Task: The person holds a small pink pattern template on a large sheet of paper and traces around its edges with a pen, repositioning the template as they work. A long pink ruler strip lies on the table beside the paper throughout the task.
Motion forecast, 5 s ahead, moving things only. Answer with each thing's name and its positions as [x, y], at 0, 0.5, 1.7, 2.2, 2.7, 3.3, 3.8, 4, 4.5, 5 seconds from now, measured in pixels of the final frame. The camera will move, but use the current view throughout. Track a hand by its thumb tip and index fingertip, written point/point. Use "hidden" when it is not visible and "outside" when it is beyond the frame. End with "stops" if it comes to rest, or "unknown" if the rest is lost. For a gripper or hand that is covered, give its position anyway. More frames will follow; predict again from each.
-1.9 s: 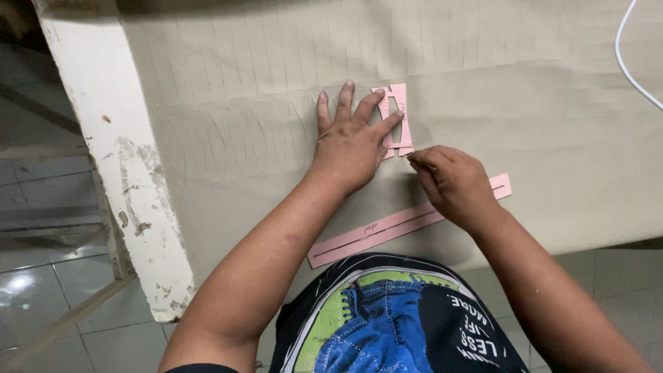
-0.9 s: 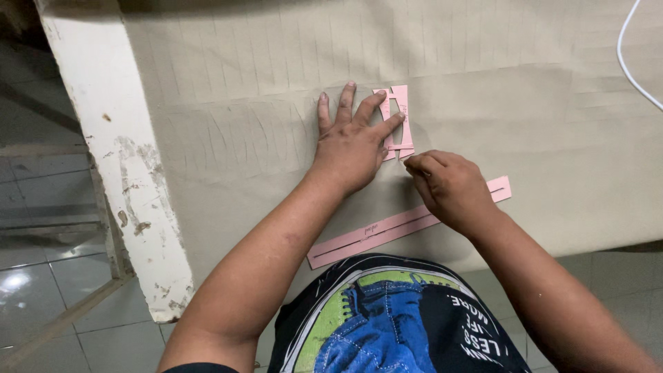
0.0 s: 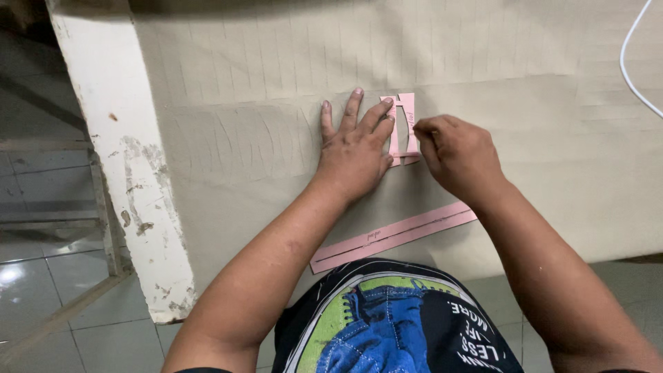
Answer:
small pink pattern template: [401, 128] [401, 130] [401, 130] [399, 125] [399, 125] [399, 125] [399, 125] [401, 121] [439, 129] [431, 124]
long pink ruler strip: [410, 230] [410, 230] [410, 230] [410, 230] [406, 224] [396, 225] [406, 237] stops
thin yellow pen: [423, 131] [416, 146] [428, 98] hidden hidden hidden hidden hidden hidden [436, 114]
left hand: [390, 163]/[391, 117] [390, 164]/[391, 120] [390, 164]/[391, 123] [375, 176]/[373, 136] [305, 214]/[292, 186] [287, 203]/[275, 179] [355, 151]/[345, 136] [377, 128]/[359, 116] [413, 137]/[413, 133] [390, 137]/[393, 106]
right hand: [420, 133]/[419, 128] [418, 146]/[417, 143] [419, 99]/[418, 94] [443, 150]/[439, 136] [439, 202]/[450, 178] [429, 208]/[432, 187] [412, 163]/[407, 137] [398, 155]/[392, 123] [420, 129]/[416, 122] [417, 121]/[417, 117]

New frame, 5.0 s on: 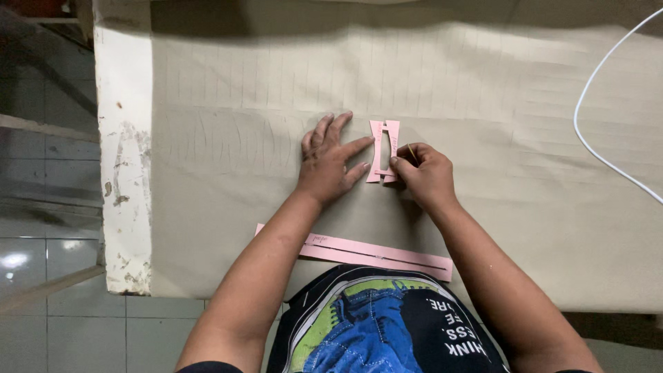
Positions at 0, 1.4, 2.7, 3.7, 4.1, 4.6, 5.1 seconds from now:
thin yellow pen: [411, 153] [403, 158] [403, 157] [384, 128] [386, 119] [399, 118] [400, 125]
left hand: [367, 168]/[372, 141] [373, 178]/[373, 140] [374, 178]/[380, 150] [379, 181]/[385, 158] [375, 177]/[386, 162] [381, 177]/[383, 159] [382, 180]/[381, 164]
right hand: [393, 156]/[395, 154] [393, 159]/[397, 156] [392, 156]/[397, 151] [377, 129]/[380, 130] [376, 122]/[378, 121] [391, 122]/[391, 121] [393, 126]/[393, 123]

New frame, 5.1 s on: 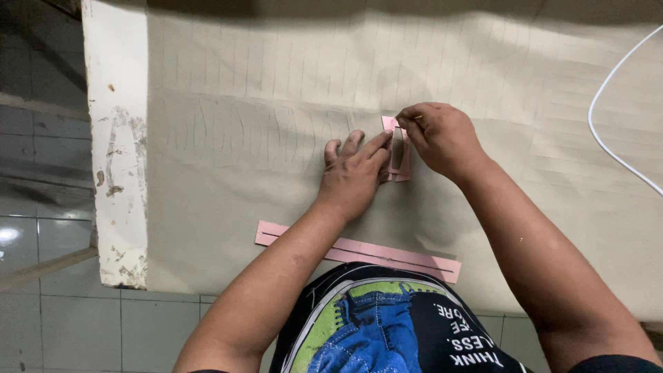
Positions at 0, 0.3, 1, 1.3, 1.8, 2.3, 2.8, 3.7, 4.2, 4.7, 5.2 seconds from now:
thin yellow pen: [410, 118] [419, 112] [421, 122] [401, 171] [404, 172] [405, 183] [403, 183] [393, 168] [406, 165] [403, 149] [433, 130]
left hand: [387, 175]/[387, 158] [387, 175]/[389, 153] [383, 170]/[388, 153] [383, 173]/[388, 153] [384, 172]/[388, 152] [384, 174]/[388, 150] [385, 172]/[390, 156] [375, 162]/[390, 156] [382, 185]/[390, 155] [381, 183]/[393, 121] [382, 186]/[395, 142]
right hand: [403, 119]/[402, 115] [407, 113]/[407, 112] [409, 124]/[409, 120] [401, 174]/[401, 169] [408, 172]/[404, 167] [406, 186]/[404, 180] [403, 188]/[401, 181] [395, 178]/[392, 171] [399, 169]/[400, 165] [398, 153]/[399, 150] [419, 130]/[417, 126]

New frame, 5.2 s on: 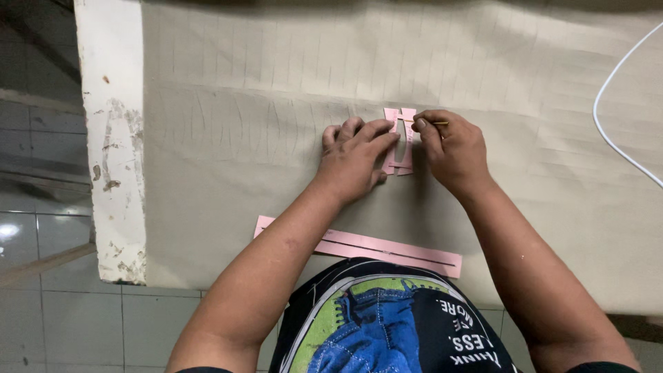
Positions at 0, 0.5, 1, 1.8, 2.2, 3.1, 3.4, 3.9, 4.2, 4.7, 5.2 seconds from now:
thin yellow pen: [435, 123] [415, 153] [416, 156] [408, 176] [420, 183] [424, 160] [419, 154] [436, 130] [430, 131] [431, 114] [430, 113]
left hand: [383, 181]/[397, 136] [384, 172]/[395, 140] [384, 167]/[394, 140] [386, 165]/[407, 151] [387, 169]/[406, 153] [386, 167]/[401, 151] [386, 167]/[400, 153] stops
right hand: [421, 123]/[419, 119] [414, 154]/[416, 154] [413, 158]/[418, 160] [408, 180]/[409, 176] [416, 183]/[416, 178] [416, 159]/[418, 154] [416, 157]/[419, 152] [423, 128]/[427, 127] [422, 131]/[425, 128] [422, 114]/[422, 111] [419, 113]/[420, 110]

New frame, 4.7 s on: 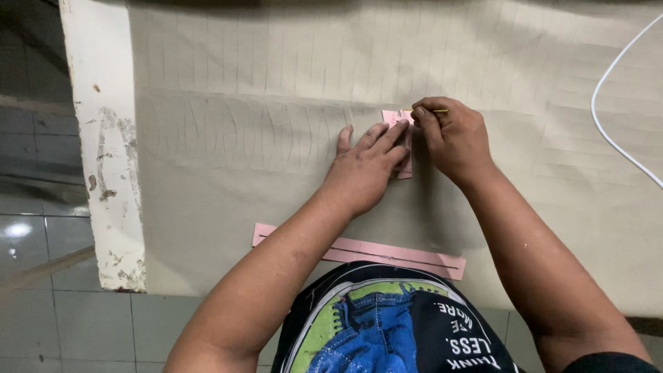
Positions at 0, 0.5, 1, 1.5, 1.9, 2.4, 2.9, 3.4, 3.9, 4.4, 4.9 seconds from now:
small pink pattern template: [400, 144] [399, 144] [400, 143] [401, 143] [397, 139] [386, 130] [392, 132] [420, 138] stops
thin yellow pen: [432, 111] [431, 110] [428, 113] [416, 114] [423, 123] [399, 144] [419, 150] [450, 157] [451, 159] stops
left hand: [384, 165]/[404, 151] [385, 165]/[402, 155] [387, 165]/[402, 155] [387, 165]/[403, 149] [385, 169]/[390, 139] [366, 164]/[378, 145] [367, 173]/[379, 150] [396, 167]/[402, 133] [392, 156]/[410, 134] [392, 155]/[411, 135] [404, 170]/[414, 134]
right hand: [423, 111]/[422, 108] [420, 110]/[420, 107] [416, 112]/[418, 110] [409, 114]/[411, 112] [418, 131]/[419, 120] [389, 153]/[419, 123] [404, 148]/[406, 145] [435, 157]/[438, 148] stops

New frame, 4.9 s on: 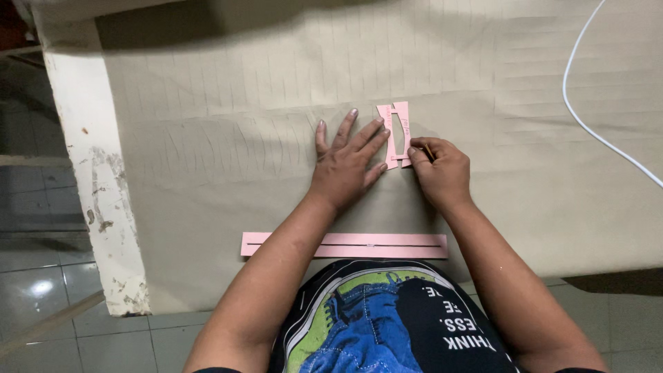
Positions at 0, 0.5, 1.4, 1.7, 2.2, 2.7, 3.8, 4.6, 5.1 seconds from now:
thin yellow pen: [429, 152] [430, 153] [400, 122] [393, 106] [397, 99] [407, 100] [420, 113] [416, 144] [418, 157]
left hand: [386, 166]/[389, 130] [386, 167]/[391, 132] [398, 172]/[390, 134] [401, 167]/[396, 138] [387, 163]/[396, 152] [390, 165]/[393, 144] [389, 162]/[392, 139] [390, 167]/[393, 141] [390, 168]/[393, 139]
right hand: [414, 149]/[415, 142] [415, 150]/[414, 142] [393, 132]/[397, 129] [387, 110]/[386, 109] [386, 102]/[385, 100] [398, 103]/[397, 101] [408, 114]/[412, 111] [411, 148]/[411, 144] [416, 162]/[414, 154]

